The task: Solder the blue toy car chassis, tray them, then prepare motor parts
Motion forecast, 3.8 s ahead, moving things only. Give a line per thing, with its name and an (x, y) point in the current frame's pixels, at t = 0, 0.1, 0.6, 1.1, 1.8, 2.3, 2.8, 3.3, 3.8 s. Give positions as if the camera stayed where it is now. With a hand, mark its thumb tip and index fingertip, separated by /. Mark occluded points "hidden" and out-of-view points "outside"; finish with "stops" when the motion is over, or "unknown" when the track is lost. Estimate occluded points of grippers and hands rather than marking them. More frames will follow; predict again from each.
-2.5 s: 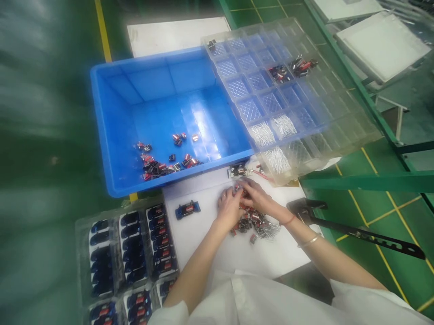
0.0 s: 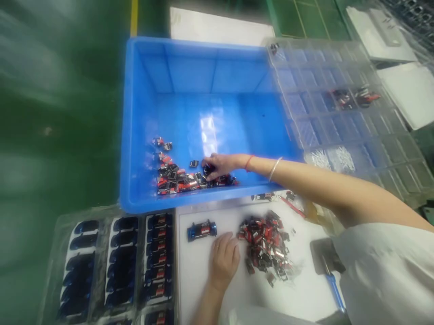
handful of red and black parts: hidden hidden hidden (216, 178) (212, 177) (234, 159) (272, 240) hidden hidden
right hand: (208, 182)/(202, 168) (208, 181)/(203, 168) (221, 166)/(218, 162) (217, 184)/(216, 180) (207, 188)/(208, 180) (225, 178)/(224, 165) (273, 252)/(261, 244) (277, 248)/(263, 240) (224, 184)/(221, 183)

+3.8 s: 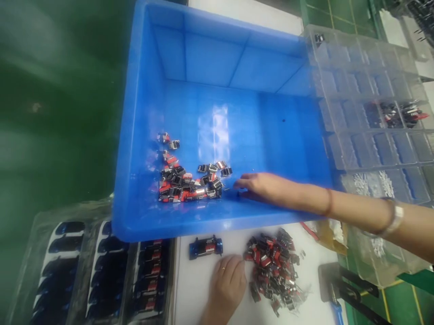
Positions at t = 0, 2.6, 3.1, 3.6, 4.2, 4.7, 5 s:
small silver and black motor part: hidden hidden hidden outside (255, 298) (258, 279) (257, 277)
right hand: (239, 197)/(235, 194) (310, 300)/(302, 295) outside outside (319, 261)/(311, 255) unknown

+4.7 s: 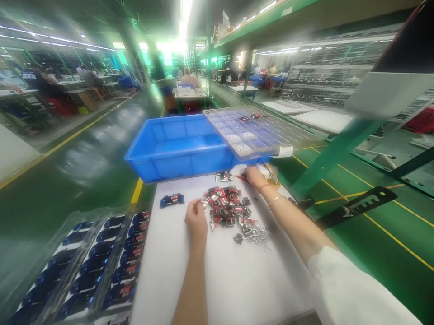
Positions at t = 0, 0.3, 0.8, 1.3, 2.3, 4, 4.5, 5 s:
small silver and black motor part: (203, 202) (203, 203) (204, 202) (222, 201) (240, 215) (214, 200) (213, 197) (251, 228)
small black and red plastic part: hidden hidden (240, 170) (227, 201) hidden hidden hidden (295, 243)
left hand: (199, 205)/(201, 201) (200, 205)/(203, 201) (200, 204)/(202, 201) (227, 208)/(221, 196) (241, 220)/(239, 203) (217, 204)/(214, 199) (215, 204)/(211, 198) (260, 231)/(248, 213)

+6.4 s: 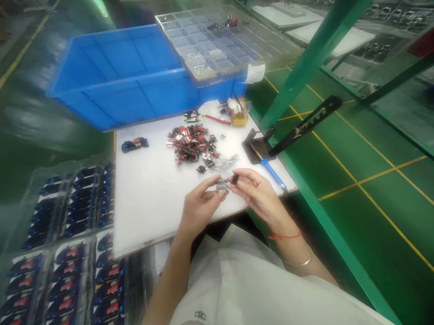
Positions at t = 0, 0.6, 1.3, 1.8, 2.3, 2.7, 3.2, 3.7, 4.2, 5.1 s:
small silver and black motor part: (222, 185) (227, 187) (225, 187) (227, 188) (229, 187) (230, 187) (232, 187) (235, 186) (230, 187) (230, 191)
small black and red plastic part: (235, 179) (235, 183) (232, 185) (233, 184) (233, 184) (234, 184) (238, 183) (242, 181) (239, 184) (245, 185)
left hand: (225, 193)/(219, 176) (229, 196)/(224, 180) (228, 197)/(223, 182) (229, 195)/(224, 184) (234, 196)/(228, 184) (235, 194)/(231, 185) (237, 194)/(232, 184) (239, 194)/(234, 183) (233, 193)/(237, 189) (234, 193)/(237, 184)
right hand: (236, 183)/(234, 174) (237, 186)/(236, 177) (231, 189)/(234, 182) (233, 188)/(234, 182) (234, 187)/(236, 183) (235, 188)/(235, 184) (241, 187)/(241, 182) (244, 186)/(241, 177) (241, 188)/(239, 179) (247, 190)/(242, 180)

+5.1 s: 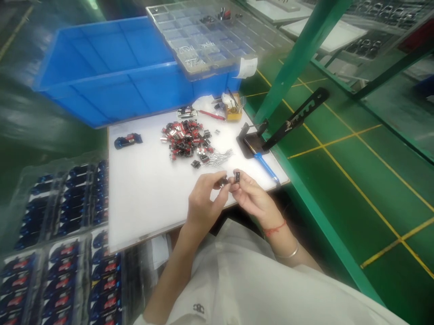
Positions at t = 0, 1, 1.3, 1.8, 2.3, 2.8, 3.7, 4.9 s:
red-handled craft knife: (212, 115) (212, 115) (212, 115) (212, 115) (212, 115) (206, 114) (213, 163) (205, 185)
small silver and black motor part: (222, 182) (226, 184) (224, 183) (205, 185) (184, 184) (174, 182) (180, 178) (184, 183)
small black and red plastic part: (237, 177) (232, 179) (230, 178) (210, 183) hidden hidden hidden hidden
left hand: (226, 184)/(229, 175) (230, 185)/(233, 172) (227, 184)/(228, 173) (207, 186)/(208, 179) (184, 184)/(185, 180) (176, 185)/(171, 181) (180, 180)/(178, 176) (184, 188)/(182, 183)
right hand: (238, 182)/(235, 172) (234, 179)/(231, 175) (233, 179)/(229, 177) (213, 181)/(210, 182) (209, 126)/(202, 126) (210, 115)/(209, 117) (210, 173)/(205, 164) (218, 194)/(196, 182)

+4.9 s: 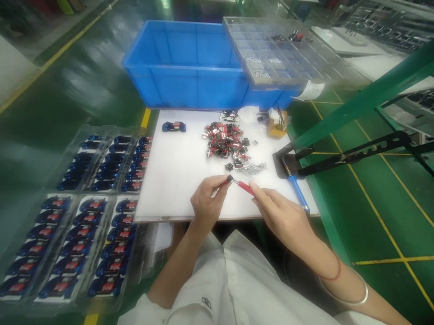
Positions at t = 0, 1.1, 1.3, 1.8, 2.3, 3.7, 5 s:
red-handled craft knife: (246, 188) (249, 186) (249, 187) (247, 187) (248, 188) (249, 187) (255, 174)
right hand: (258, 200)/(251, 181) (259, 201)/(249, 180) (258, 201)/(247, 182) (258, 199)/(245, 183) (257, 196)/(243, 183) (263, 201)/(250, 179) (280, 189)/(264, 168)

